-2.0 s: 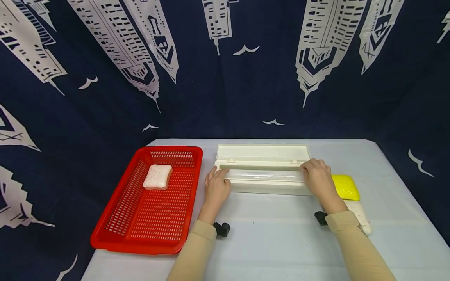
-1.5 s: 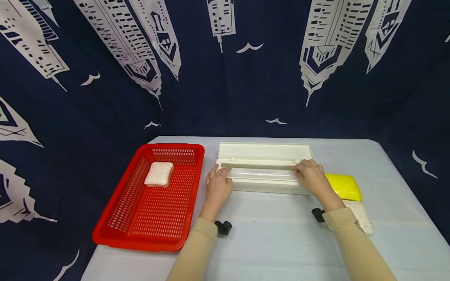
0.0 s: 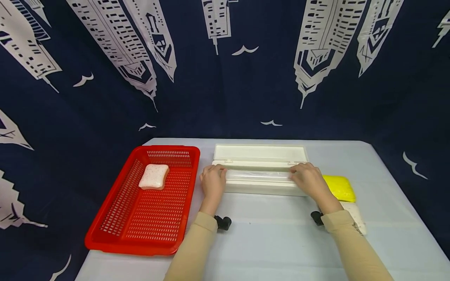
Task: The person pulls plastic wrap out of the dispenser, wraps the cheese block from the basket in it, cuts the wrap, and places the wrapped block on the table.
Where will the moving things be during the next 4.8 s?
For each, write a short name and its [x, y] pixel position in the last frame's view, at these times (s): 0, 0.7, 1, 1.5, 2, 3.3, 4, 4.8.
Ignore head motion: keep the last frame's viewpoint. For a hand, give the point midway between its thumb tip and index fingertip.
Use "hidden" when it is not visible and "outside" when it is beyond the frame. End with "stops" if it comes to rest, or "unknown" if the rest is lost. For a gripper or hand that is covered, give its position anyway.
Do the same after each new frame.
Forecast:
clear plastic wrap sheet: [258, 174] [260, 169] [261, 163] [263, 155] [264, 146] [268, 160] [270, 206] [264, 223]
left hand: [230, 168] [228, 156] [228, 148] [228, 133] [227, 118] [218, 141] [214, 227] [222, 257]
right hand: [295, 173] [301, 164] [304, 155] [310, 139] [320, 125] [340, 153] [344, 233] [319, 259]

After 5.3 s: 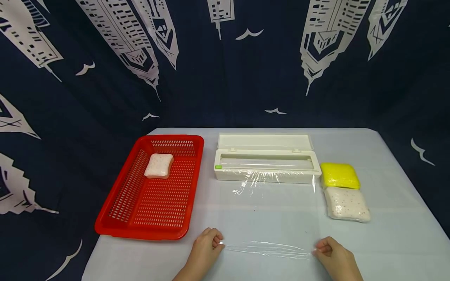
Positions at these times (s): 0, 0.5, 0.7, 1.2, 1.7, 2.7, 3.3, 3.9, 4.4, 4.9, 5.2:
white speckled cheese block: [159, 165] [159, 165] [159, 165] [159, 165] [159, 165] [159, 165] [161, 163] [162, 154] [202, 147] [267, 208] [270, 217]
left hand: [228, 245] [229, 240] [229, 239] [230, 237] [229, 233] [158, 154] [164, 168] [163, 156] [202, 152] [267, 205] [271, 216]
right hand: [320, 251] [319, 246] [318, 245] [317, 244] [317, 244] [318, 245] [318, 246] [318, 245] stops

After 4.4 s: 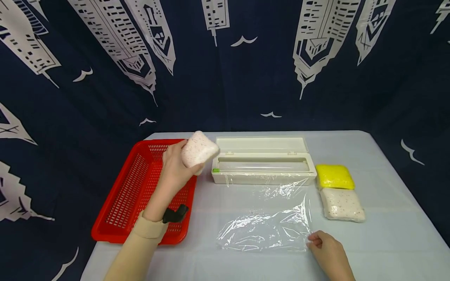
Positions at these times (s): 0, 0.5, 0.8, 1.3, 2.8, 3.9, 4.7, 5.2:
white speckled cheese block: [200, 150] [264, 209] [267, 218] [264, 218] stops
left hand: [199, 155] [264, 207] [268, 217] [263, 217] [233, 245] [231, 226] [228, 222] [223, 188]
right hand: [314, 242] [314, 242] [314, 242] [314, 242] [309, 249] [305, 224] [305, 226] [317, 187]

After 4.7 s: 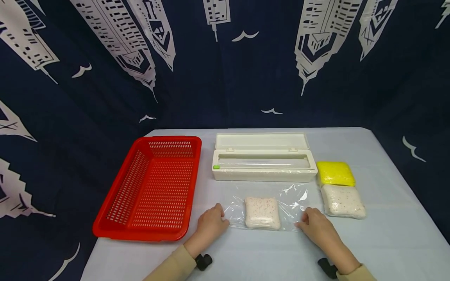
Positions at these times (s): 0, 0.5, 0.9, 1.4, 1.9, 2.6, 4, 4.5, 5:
left hand: [228, 219] [223, 186] [219, 174] stops
right hand: [306, 223] [318, 185] [322, 173] [318, 171] stops

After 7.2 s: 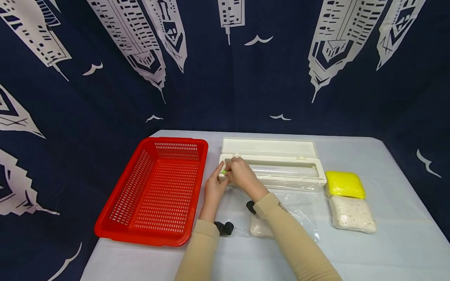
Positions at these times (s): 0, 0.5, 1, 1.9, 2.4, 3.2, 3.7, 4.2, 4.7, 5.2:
clear plastic wrap sheet: [273, 210] [273, 210] [273, 210] [273, 210] [273, 210] [271, 210] [271, 211] [272, 211] [273, 211] [274, 222]
green sliding cutter tab: [224, 173] [229, 173] [245, 174] [314, 178] [317, 178] stops
left hand: [231, 170] [233, 170] [233, 170] [232, 169] [232, 169] [236, 179] [235, 185] [233, 186] [234, 184] [236, 207]
right hand: [231, 174] [237, 174] [253, 174] [321, 179] [326, 179] [330, 182] [326, 184] [326, 186] [332, 187] [334, 216]

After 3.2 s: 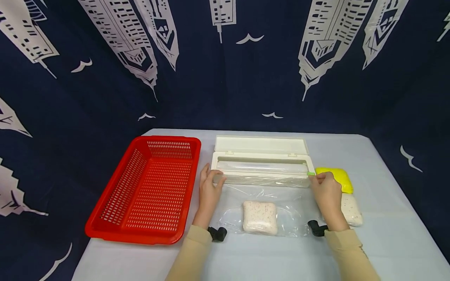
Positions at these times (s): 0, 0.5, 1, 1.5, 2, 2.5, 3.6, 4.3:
clear plastic wrap sheet: [263, 206] [264, 208] [264, 208] [266, 207] [266, 218] [266, 223] [262, 218] [261, 219]
left hand: [229, 177] [228, 182] [226, 184] [227, 181] [229, 204] [230, 234] [247, 213] [247, 207]
right hand: [320, 178] [316, 180] [316, 182] [321, 183] [324, 211] [321, 240] [289, 219] [285, 211]

